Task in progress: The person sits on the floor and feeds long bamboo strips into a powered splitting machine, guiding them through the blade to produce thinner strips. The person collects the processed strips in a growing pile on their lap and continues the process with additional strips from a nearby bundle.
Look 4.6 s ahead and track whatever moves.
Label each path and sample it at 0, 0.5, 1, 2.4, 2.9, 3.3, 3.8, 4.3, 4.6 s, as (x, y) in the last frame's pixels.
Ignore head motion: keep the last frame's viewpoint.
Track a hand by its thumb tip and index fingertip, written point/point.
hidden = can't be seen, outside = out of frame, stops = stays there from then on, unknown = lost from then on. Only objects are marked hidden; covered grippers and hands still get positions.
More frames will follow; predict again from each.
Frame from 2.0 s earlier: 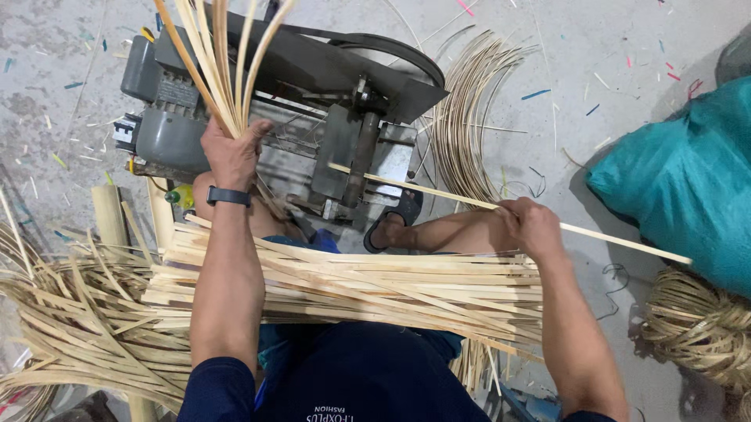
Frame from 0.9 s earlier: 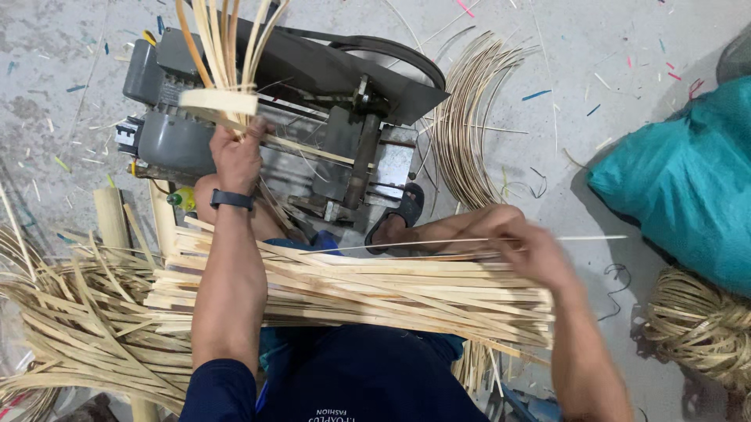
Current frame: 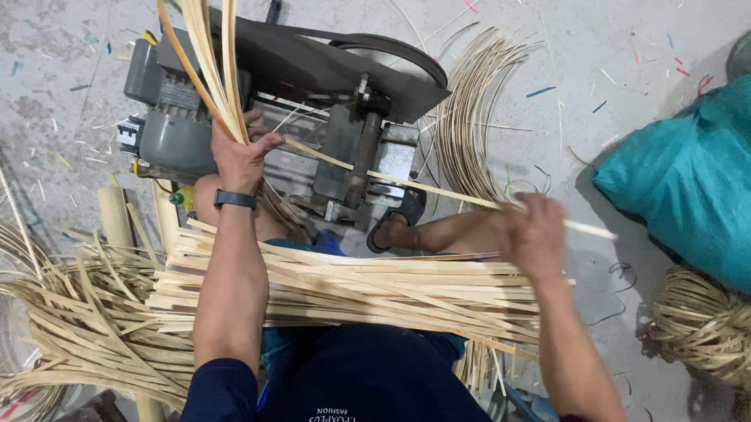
bunch of thin split bamboo strips: (232, 117) (244, 118) (190, 92) (172, 94) (33, 133) (57, 180) (88, 242) outside (2, 271)
long bamboo strip: (452, 195) (323, 161) (248, 139) hidden hidden hidden hidden hidden hidden
long bamboo strip: hidden hidden (501, 217) (288, 146) (165, 106) (177, 114) (194, 124) (258, 76) (219, 72)
long bamboo strip: hidden hidden hidden (395, 238) (562, 216) (543, 214) (414, 189) (270, 143) (305, 81)
left hand: (277, 134)/(239, 109) (275, 126)/(258, 109) (226, 89)/(203, 86) (240, 125)/(190, 81) (26, 112)/outside unknown
right hand: (498, 225)/(505, 214) (438, 264)/(440, 259) (544, 234)/(555, 229) (444, 252)/(446, 245) (567, 220)/(576, 218) (539, 216)/(544, 213) (415, 196)/(444, 128) (309, 177)/(314, 131) (293, 165)/(296, 152)

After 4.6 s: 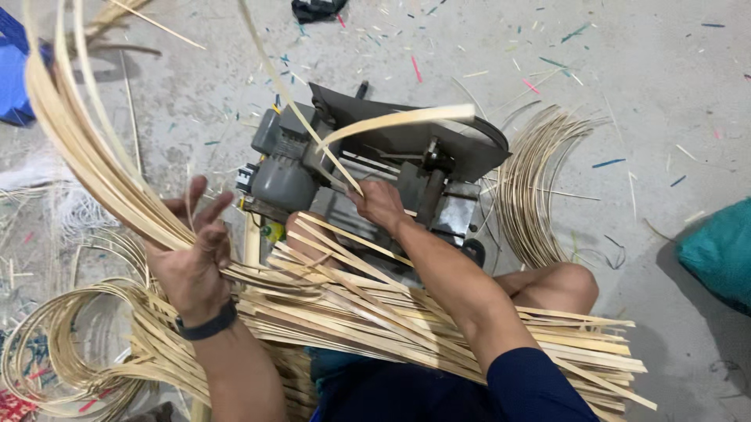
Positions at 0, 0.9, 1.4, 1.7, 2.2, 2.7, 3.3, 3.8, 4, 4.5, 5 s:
bundle of flat bamboo strips: (411, 331) (411, 331) (411, 331) (407, 319) (403, 306) (375, 318) (351, 333) (354, 316) (351, 316) (372, 314) (372, 314)
bunch of thin split bamboo strips: (153, 220) (491, 119) (652, 118) (589, 135) (526, 149) hidden hidden hidden hidden hidden hidden
long bamboo strip: hidden hidden hidden hidden hidden hidden hidden (427, 278) (510, 267) (489, 244) (391, 212)
left hand: (216, 226)/(177, 202) (465, 114)/(484, 80) (458, 289)/(445, 240) (412, 316)/(400, 293) (414, 290)/(407, 264) (217, 281)/(201, 277) (254, 285)/(228, 256) (278, 291)/(262, 274) (300, 267)/(294, 244) (316, 183)/(293, 163) (328, 181)/(330, 177)
right hand: (345, 193)/(349, 183) (478, 128)/(496, 98) (634, 125)/(638, 119) (583, 151)/(587, 141) (486, 210)/(484, 197) (403, 337)/(403, 313) (365, 313)/(366, 299) (417, 278)/(415, 274) (485, 257)/(487, 254) (455, 239)/(458, 235) (391, 272)/(389, 261)

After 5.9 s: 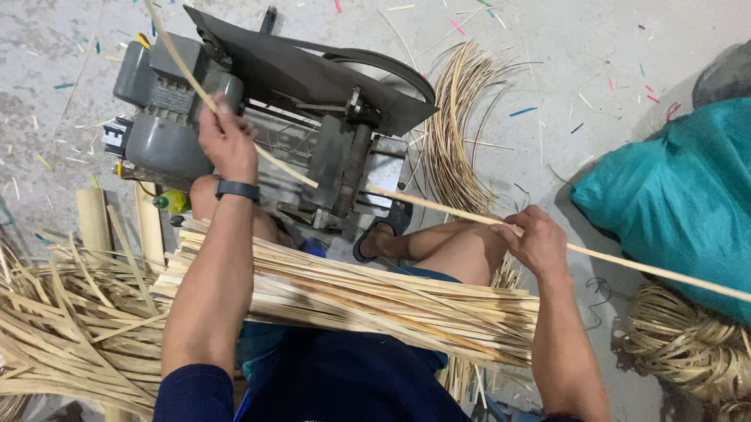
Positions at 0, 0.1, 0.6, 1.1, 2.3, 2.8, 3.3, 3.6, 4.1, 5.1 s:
bunch of thin split bamboo strips: hidden hidden hidden hidden (226, 115) (237, 132) (244, 131) (251, 121) (236, 115) (245, 128)
long bamboo strip: (217, 111) (203, 108) (227, 133) (238, 110) hidden hidden hidden hidden hidden hidden
long bamboo strip: (557, 243) (554, 241) (427, 215) (303, 179) hidden hidden hidden hidden hidden hidden
long bamboo strip: hidden hidden hidden hidden (492, 234) (544, 230) (411, 203) (320, 173) (244, 135) hidden
long bamboo strip: hidden hidden hidden hidden (462, 254) (462, 254) (461, 266) (461, 247) (541, 242) (316, 179)
left hand: (223, 106)/(229, 99) (213, 108)/(221, 102) (256, 146)/(246, 154) (269, 158)/(266, 152) (240, 133)/(246, 125) (262, 133)/(262, 129) (292, 151)/(270, 133) (278, 144)/(280, 139) (259, 129)/(264, 129) (270, 151)/(267, 150)
right hand: (496, 226)/(507, 223) (490, 224)/(500, 222) (439, 220)/(445, 215) (403, 291)/(404, 281) (497, 240)/(498, 234) (511, 224)/(516, 218) (429, 255)/(430, 242) (462, 255)/(464, 248) (485, 223)/(488, 219) (412, 280)/(413, 276)

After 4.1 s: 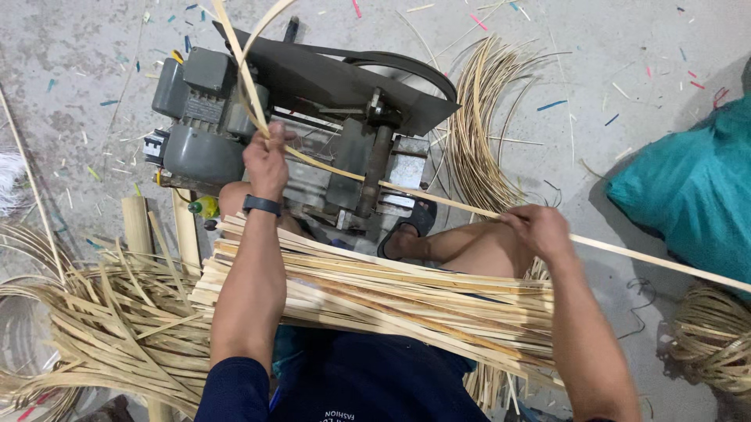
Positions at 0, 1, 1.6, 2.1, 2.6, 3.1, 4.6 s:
bunch of thin split bamboo strips: (257, 111) (265, 125) (246, 130) (235, 123) (257, 127) (266, 128) (271, 129)
long bamboo strip: (561, 234) (333, 172) (275, 148) hidden hidden hidden hidden
long bamboo strip: hidden hidden (449, 269) (591, 235) (453, 202) (299, 153) hidden
long bamboo strip: hidden hidden hidden hidden hidden (508, 250) (289, 143)
left hand: (279, 124)/(283, 125) (289, 146)/(286, 145) (270, 135)/(270, 141) (265, 128)/(269, 134) (306, 150)/(280, 128) (297, 145)/(295, 139) (298, 137)/(291, 126)
right hand: (503, 217)/(507, 213) (428, 273)/(429, 270) (446, 272)/(449, 267) (535, 220)/(546, 221) (457, 228)/(460, 221) (497, 251)/(500, 248) (446, 275)/(446, 269)

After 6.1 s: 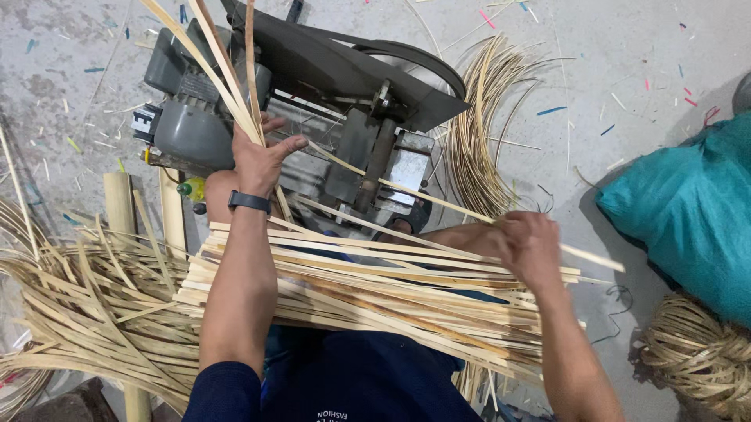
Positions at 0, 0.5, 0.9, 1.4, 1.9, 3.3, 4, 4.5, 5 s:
bunch of thin split bamboo strips: (249, 123) (256, 117) (257, 118) (243, 119) (257, 122) (233, 124) (189, 115) (169, 120) (220, 127)
long bamboo strip: (464, 211) (319, 158) (251, 112) hidden hidden hidden hidden hidden hidden
long bamboo strip: hidden (488, 241) (569, 238) (461, 206) (337, 166) hidden hidden hidden hidden
long bamboo strip: hidden hidden hidden hidden (437, 259) (391, 185) (177, 104) hidden hidden
long bamboo strip: hidden hidden hidden hidden hidden hidden (515, 241) (558, 237) (432, 205)
left hand: (301, 139)/(266, 116) (286, 128)/(282, 123) (282, 123)/(281, 121) (279, 123)/(259, 115) (291, 129)/(274, 120) (270, 124)/(262, 117) (218, 109)/(220, 110) (198, 101)/(192, 105) (281, 136)/(253, 120)
right hand: (492, 239)/(493, 230) (486, 240)/(484, 237) (525, 222)/(530, 218) (457, 226)/(462, 218) (452, 259)/(451, 255) (489, 229)/(496, 218) (529, 246)/(529, 240) (517, 222)/(527, 221) (491, 223)/(494, 217)

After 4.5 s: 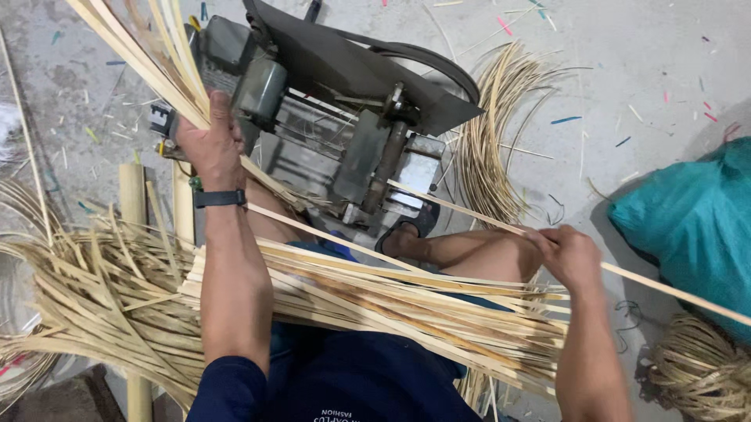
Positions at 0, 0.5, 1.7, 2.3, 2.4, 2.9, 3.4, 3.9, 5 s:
bunch of thin split bamboo strips: (194, 108) (241, 119) (254, 124) (240, 118) (245, 113) (278, 112) (289, 104) (256, 94) (268, 103)
long bamboo strip: (569, 252) (444, 210) hidden hidden hidden hidden hidden hidden hidden
long bamboo strip: hidden hidden (481, 254) (575, 254) (559, 243) (435, 192) (310, 119) hidden hidden
long bamboo strip: hidden hidden hidden hidden hidden hidden (433, 260) (575, 248) (385, 163)
left hand: (224, 91)/(217, 94) (301, 131)/(274, 113) (283, 131)/(282, 135) (269, 120)/(271, 122) (281, 115)/(276, 109) (319, 128)/(304, 113) (310, 105)/(307, 104) (280, 83)/(279, 86) (310, 113)/(293, 98)
right hand: (529, 234)/(538, 234) (501, 233)/(505, 228) (502, 256)/(500, 255) (535, 236)/(540, 237) (518, 225)/(523, 223) (515, 221)/(521, 220) (445, 263)/(445, 257) (558, 239)/(569, 238) (437, 269)/(437, 262)

